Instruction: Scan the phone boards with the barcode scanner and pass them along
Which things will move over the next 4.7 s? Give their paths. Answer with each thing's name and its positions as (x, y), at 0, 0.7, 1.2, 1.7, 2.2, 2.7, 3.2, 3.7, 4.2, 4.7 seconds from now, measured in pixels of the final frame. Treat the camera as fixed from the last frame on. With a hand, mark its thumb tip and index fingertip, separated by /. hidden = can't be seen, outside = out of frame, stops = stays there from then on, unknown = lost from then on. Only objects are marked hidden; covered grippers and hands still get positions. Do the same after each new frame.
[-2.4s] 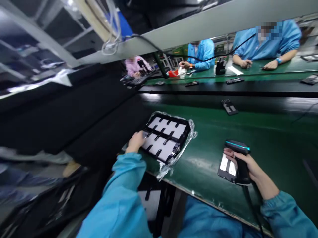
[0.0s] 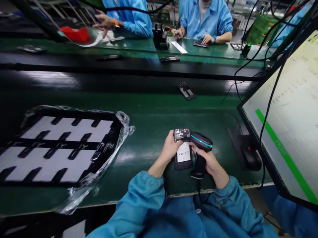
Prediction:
black barcode scanner: (201, 145) (221, 144) (209, 146) (193, 157) (186, 145) (186, 156) (172, 148) (190, 157) (197, 160) (201, 163)
open-backed black phone: (183, 149) (218, 94) stops
open-backed black phone: (186, 91) (169, 100) (155, 108) (147, 131) (161, 137) (165, 141) (167, 132) (165, 144) (169, 144) (170, 143)
flat silver phone battery: (183, 152) (220, 97) stops
left hand: (185, 141)/(181, 134) (200, 92)/(185, 87) (153, 106)/(165, 98) (159, 119)/(170, 114) (168, 127)/(170, 117) (176, 127)/(174, 127) (172, 129)/(175, 128) (172, 129)/(176, 130) (173, 133)/(176, 133) (173, 135)/(176, 134)
right hand: (196, 150)/(193, 145) (218, 147)/(213, 144) (205, 157)/(202, 160) (184, 166)/(188, 171) (175, 156)/(181, 149) (178, 167)/(182, 162) (163, 163)/(169, 159) (175, 170)/(183, 175) (181, 175)/(187, 170) (185, 179)/(190, 178)

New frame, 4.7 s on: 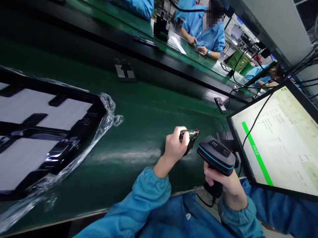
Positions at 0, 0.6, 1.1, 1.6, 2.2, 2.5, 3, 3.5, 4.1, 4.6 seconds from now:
black barcode scanner: (216, 157) (220, 161) (209, 140) (202, 131) (206, 128) (203, 128) (193, 124) (208, 137) (197, 148) (204, 148)
open-backed black phone: (190, 139) (192, 139) (177, 145) (179, 138) (182, 139) (175, 143) (173, 143) (174, 145) (174, 143) (183, 138)
left hand: (186, 133)/(186, 131) (188, 135)/(189, 133) (187, 129)/(187, 124) (188, 142)/(187, 128) (188, 141)/(187, 128) (189, 140)/(187, 128) (190, 140)/(187, 129) (182, 147)/(191, 130) (180, 139)/(183, 135) (191, 130)/(190, 128)
right hand: (204, 171)/(204, 171) (208, 175)/(207, 177) (201, 152)/(202, 152) (200, 139)/(199, 137) (204, 137)/(202, 136) (199, 138)/(199, 137) (189, 134)/(194, 134) (204, 147)/(202, 146) (194, 155)/(188, 151) (199, 150)/(193, 146)

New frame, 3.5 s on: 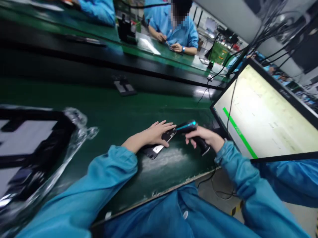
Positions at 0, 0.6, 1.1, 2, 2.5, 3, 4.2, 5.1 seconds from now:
black barcode scanner: (189, 128) (182, 141) (189, 140) (175, 117) (177, 118) (175, 119) (183, 115) (194, 134)
open-backed black phone: (160, 144) (161, 143) (168, 136) (167, 134) (167, 134) (167, 134) (170, 130) (173, 132)
flat silver phone battery: hidden hidden hidden hidden outside hidden (169, 129) (172, 134)
black plastic tray with grey liners: (25, 151) (25, 151) (25, 151) hidden hidden outside hidden hidden
left hand: (169, 145)/(176, 127) (166, 138)/(169, 133) (176, 126)/(175, 125) unknown
right hand: (186, 138)/(186, 138) (179, 148)/(174, 147) (185, 142)/(179, 140) (172, 121)/(167, 118) (172, 122)/(167, 118) (172, 124)/(169, 121) (179, 118)/(176, 115) (189, 137)/(186, 133)

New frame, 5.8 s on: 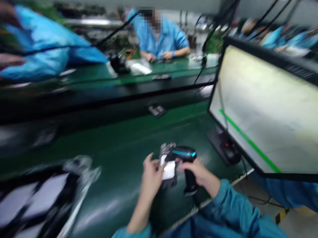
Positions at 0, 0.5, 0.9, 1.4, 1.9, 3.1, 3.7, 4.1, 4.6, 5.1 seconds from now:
black barcode scanner: (184, 156) (196, 144) (194, 144) (162, 169) (157, 151) (169, 157) (170, 159) (174, 157) (166, 173) (173, 181)
open-backed black phone: (168, 166) (180, 102) (180, 102) (180, 102) (180, 102) (180, 102) hidden hidden hidden hidden
open-backed black phone: (157, 110) (149, 108) (142, 106) (81, 159) (101, 160) (115, 173) (80, 194) (96, 188) (97, 183) (99, 186)
flat silver phone battery: (168, 170) (182, 105) (182, 105) (182, 105) (182, 105) hidden hidden hidden hidden hidden
left hand: (166, 163)/(156, 154) (170, 102)/(156, 100) (145, 100)/(144, 104) (104, 146)/(130, 132) (132, 146)/(149, 138) (145, 153)/(151, 143) (148, 151)/(141, 145) (144, 151)/(152, 145) (143, 148)/(144, 153) (139, 147)/(142, 153)
right hand: (178, 166)/(177, 158) (190, 153)/(189, 145) (190, 154)/(190, 155) (155, 190)/(161, 190) (140, 174)/(153, 161) (153, 177)/(163, 155) (153, 182)/(159, 163) (168, 170)/(172, 161) (159, 188)/(169, 186) (160, 196)/(174, 192)

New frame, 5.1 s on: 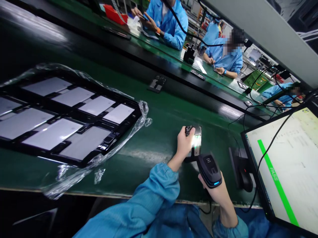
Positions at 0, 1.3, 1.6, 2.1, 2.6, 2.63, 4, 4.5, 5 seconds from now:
black barcode scanner: (209, 171) (204, 154) (217, 156) (223, 160) (227, 163) (227, 163) (205, 168) (203, 166) (205, 163)
open-backed black phone: (194, 143) (196, 136) (196, 144) (198, 146) (201, 146) (201, 146) (199, 141) (200, 139) (200, 138)
left hand: (194, 129)/(191, 134) (191, 131)/(192, 136) (191, 132)/(192, 135) (194, 135)/(195, 137) (198, 137)/(198, 139) (198, 137)/(198, 139) (198, 138)/(193, 133) unknown
right hand: (198, 175)/(204, 179) (192, 163)/(195, 158) (204, 167)/(207, 171) (212, 171)/(212, 175) (215, 174)/(215, 175) (216, 174)/(215, 175) (194, 178)/(198, 166) (192, 175)/(196, 163) (195, 171)/(199, 162)

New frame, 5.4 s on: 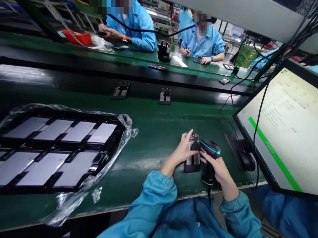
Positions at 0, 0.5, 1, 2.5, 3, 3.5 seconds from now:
black barcode scanner: (210, 151) (205, 134) (205, 140) (221, 149) stops
open-backed black phone: (193, 153) (196, 155) (196, 155) (201, 157) (199, 124) (205, 101)
flat silver phone battery: (44, 169) hidden hidden (201, 158) (199, 126) (206, 102)
left hand: (196, 149)/(192, 130) (106, 139)/(98, 131) unknown
right hand: (206, 153)/(205, 146) (202, 133)/(199, 131) (199, 148)/(196, 143) (216, 153)/(214, 148) (215, 154)/(212, 150) (215, 154)/(213, 151)

